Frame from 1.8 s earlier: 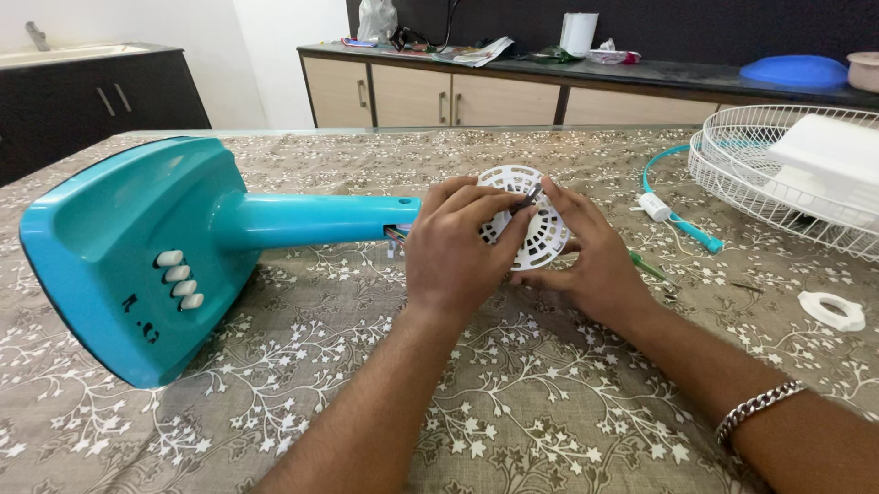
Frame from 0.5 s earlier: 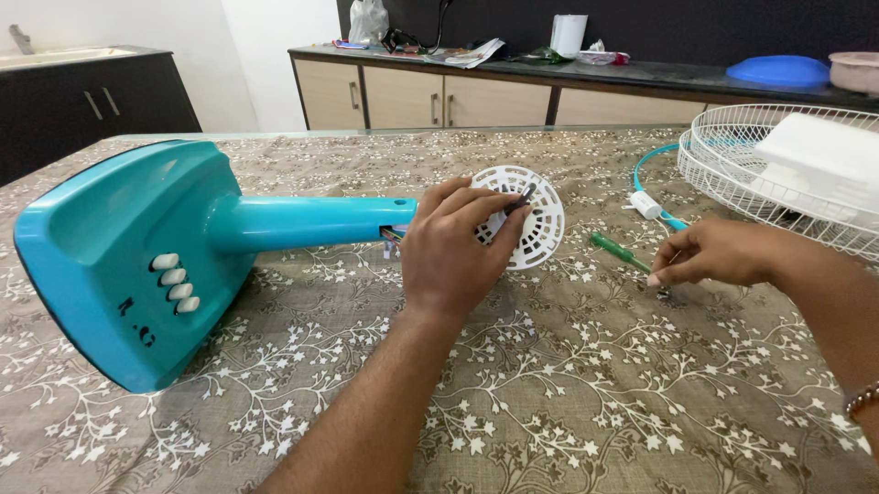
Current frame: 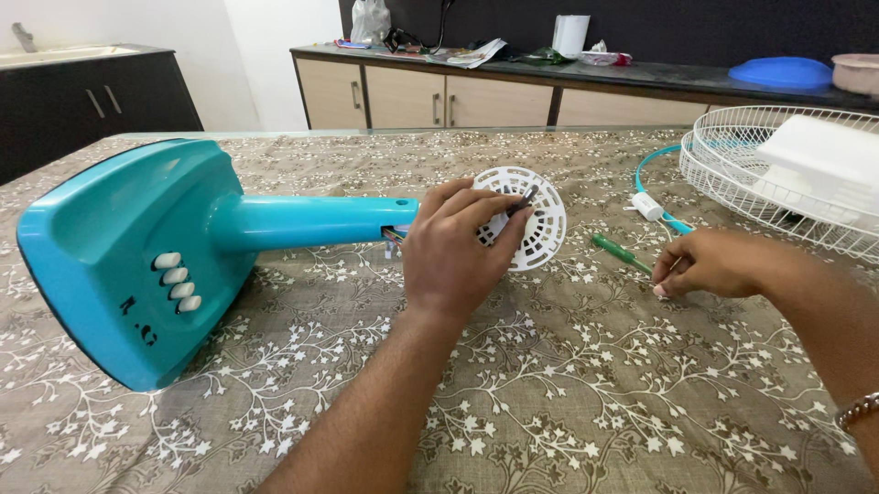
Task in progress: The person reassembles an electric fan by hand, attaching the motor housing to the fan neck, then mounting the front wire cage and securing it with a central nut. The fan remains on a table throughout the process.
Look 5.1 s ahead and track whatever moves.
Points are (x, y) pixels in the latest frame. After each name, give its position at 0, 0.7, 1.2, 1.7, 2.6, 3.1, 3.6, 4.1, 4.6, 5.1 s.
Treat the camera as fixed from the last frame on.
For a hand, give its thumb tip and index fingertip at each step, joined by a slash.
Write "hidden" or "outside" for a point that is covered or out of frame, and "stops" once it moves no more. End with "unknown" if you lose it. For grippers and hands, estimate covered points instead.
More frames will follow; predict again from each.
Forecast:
small metal screw: (658, 291) (636, 268) (577, 195) (512, 181) (546, 149) hidden hidden hidden hidden (567, 180)
right hand: (658, 293)/(662, 282) (637, 273)/(638, 269) (586, 199)/(582, 196) (521, 192)/(525, 176) (559, 158)/(546, 155) (543, 211)/(558, 214) (545, 214)/(561, 212) (542, 216)/(562, 214) (587, 195)/(577, 202) (570, 187)/(565, 164)

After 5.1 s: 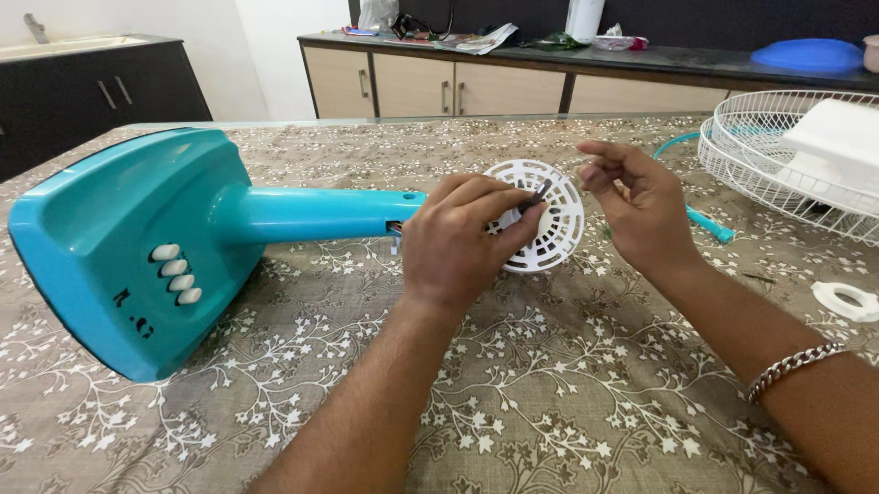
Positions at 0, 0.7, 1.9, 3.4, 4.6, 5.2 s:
small metal screw: (582, 167) (527, 178) (525, 187) (524, 183) (532, 184) (524, 186)
right hand: (585, 175)/(580, 151) (544, 183)/(534, 172) (542, 206)/(531, 184) (550, 202)/(529, 177) (543, 198)/(542, 173) (542, 198)/(520, 185)

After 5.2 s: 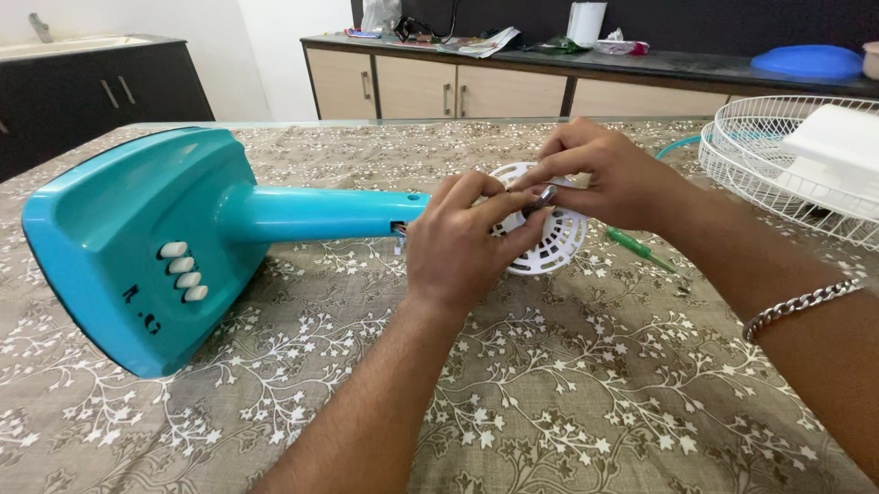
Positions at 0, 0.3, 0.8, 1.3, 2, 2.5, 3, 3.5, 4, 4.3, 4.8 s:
green screwdriver: (639, 248) (639, 248) (639, 248) (639, 247) (596, 120) (578, 148) (571, 149) (548, 147) (540, 149) stops
right hand: (542, 202)/(520, 188) (538, 200)/(526, 183) (634, 136)/(642, 145) (624, 254)/(626, 228) (606, 109)/(614, 97) (579, 141)/(596, 127) (571, 145)/(589, 127) (553, 139)/(553, 83) (557, 131)/(546, 107) (559, 132)/(550, 110) (555, 128)/(549, 99)

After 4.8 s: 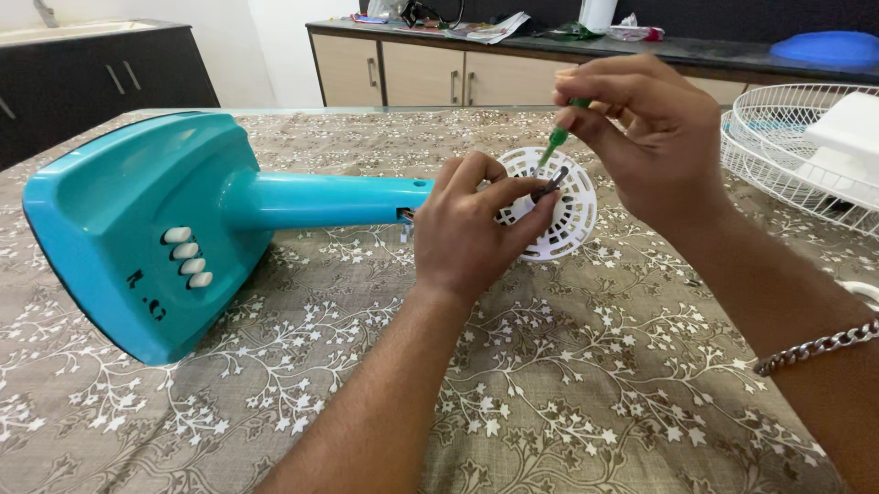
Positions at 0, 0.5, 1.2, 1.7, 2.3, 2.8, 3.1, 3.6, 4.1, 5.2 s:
green screwdriver: (560, 132) (565, 128) (568, 134) (558, 140) (554, 149) (561, 145) (558, 145) (559, 145) (563, 136) (708, 248)
right hand: (569, 114)/(563, 84) (575, 110)/(562, 87) (580, 116)/(567, 98) (571, 122)/(560, 95) (554, 142)/(548, 110) (572, 136)/(563, 104) (557, 140)/(556, 105) (549, 143)/(551, 106) (538, 149)/(558, 99) (691, 286)/(698, 275)

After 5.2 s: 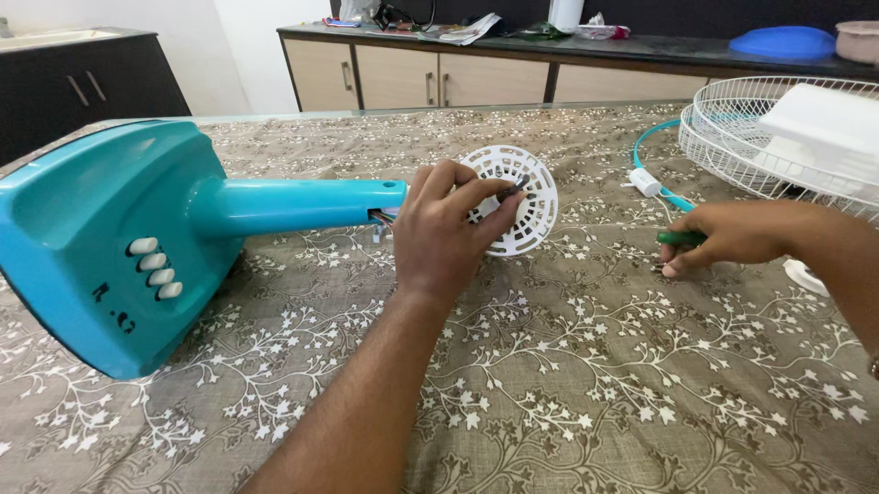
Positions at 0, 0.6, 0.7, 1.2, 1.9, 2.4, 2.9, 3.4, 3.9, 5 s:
green screwdriver: (679, 239) (669, 233) (668, 214) (598, 173) (586, 186) (590, 206) (576, 212) (573, 211) (572, 223) (578, 211)
small metal screw: (659, 270) (658, 253) (655, 231) (548, 179) (536, 192) (533, 202) (532, 204) (524, 200) stops
right hand: (665, 276)/(672, 265) (662, 254)/(664, 234) (653, 231)/(659, 222) (564, 185)/(552, 183) (553, 200)/(545, 192) (547, 208)/(550, 197) (539, 210)/(550, 196) (535, 210)/(535, 187) (534, 218)/(534, 201) (536, 211)/(541, 198)

